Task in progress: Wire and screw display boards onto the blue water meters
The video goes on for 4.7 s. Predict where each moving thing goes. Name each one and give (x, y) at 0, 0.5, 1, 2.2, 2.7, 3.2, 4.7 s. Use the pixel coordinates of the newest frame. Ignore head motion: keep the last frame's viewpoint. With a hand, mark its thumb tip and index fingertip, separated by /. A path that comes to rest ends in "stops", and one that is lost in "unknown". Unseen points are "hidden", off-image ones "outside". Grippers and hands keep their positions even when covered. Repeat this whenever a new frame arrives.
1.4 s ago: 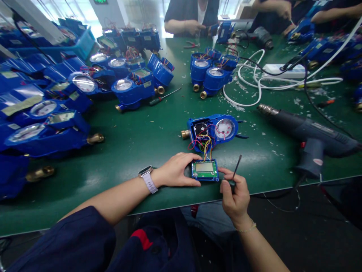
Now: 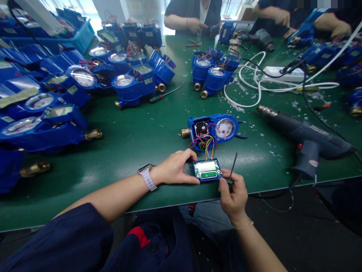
left hand: (201, 185)/(196, 161) (201, 181)/(197, 161) (201, 181)/(196, 160) (202, 185)/(199, 164) (200, 173)/(201, 156) (201, 174)/(202, 157) (210, 169)/(209, 160)
right hand: (222, 179)/(222, 174) (221, 179)/(222, 174) (221, 179)/(222, 174) (220, 179)/(221, 165) (220, 174)/(224, 162) (219, 174)/(223, 162) (218, 176)/(221, 164)

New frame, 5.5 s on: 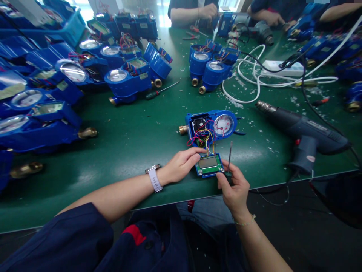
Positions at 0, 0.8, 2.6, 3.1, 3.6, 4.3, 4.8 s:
left hand: (202, 155)/(208, 153) (197, 150)/(205, 149) (197, 150)/(202, 154) (198, 152)/(203, 154) (199, 155)/(204, 155) (195, 162)/(202, 156) (194, 172)/(199, 159)

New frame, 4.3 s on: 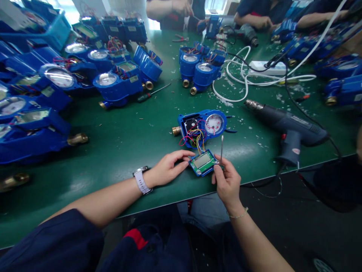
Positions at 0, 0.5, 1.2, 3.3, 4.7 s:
green-handled flat screwdriver: (221, 159) (217, 157) (228, 154) (223, 193) (216, 192)
left hand: (189, 162)/(195, 155) (189, 172)/(193, 158) (205, 182)/(216, 144) (203, 190)/(216, 160) (204, 189)/(211, 160)
right hand: (214, 164)/(213, 156) (212, 165)/(209, 157) (221, 163)/(219, 156) (251, 215)/(223, 194) (235, 205)/(212, 192)

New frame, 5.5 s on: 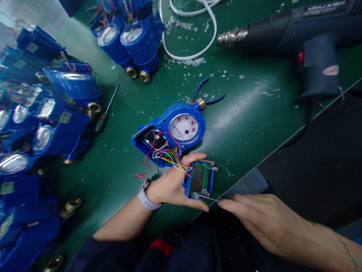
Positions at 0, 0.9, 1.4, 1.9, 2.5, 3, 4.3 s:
green-handled flat screwdriver: (219, 201) (215, 198) (214, 201) (214, 203) (211, 206) hidden (231, 198)
left hand: (207, 212)/(207, 157) (210, 209)/(207, 165) (209, 222)/(207, 165) (209, 218)/(204, 158) (210, 222)/(203, 164) (209, 217)/(208, 162) (204, 221)/(202, 165)
right hand: (241, 209)/(219, 206) (225, 209)/(192, 198) (213, 210)/(188, 196) (218, 206)/(197, 192) (234, 222)/(205, 206) (225, 214)/(191, 199) (230, 198)/(204, 174)

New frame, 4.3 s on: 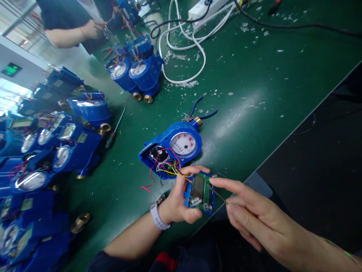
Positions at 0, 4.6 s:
green-handled flat screwdriver: (227, 202) (228, 219)
left hand: (204, 225)/(200, 174) (214, 220)/(204, 175)
right hand: (226, 202)/(203, 182) (263, 235)/(225, 221)

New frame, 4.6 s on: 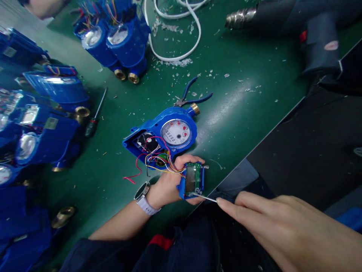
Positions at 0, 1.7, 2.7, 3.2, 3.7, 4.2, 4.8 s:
green-handled flat screwdriver: (221, 202) hidden hidden (204, 192) (221, 182) (225, 182) (220, 174)
left hand: (206, 204)/(197, 161) (201, 203)/(194, 160) (203, 207)/(193, 160) (204, 211)/(193, 161) (203, 214)/(195, 162) (203, 212)/(195, 162) (201, 210)/(195, 163)

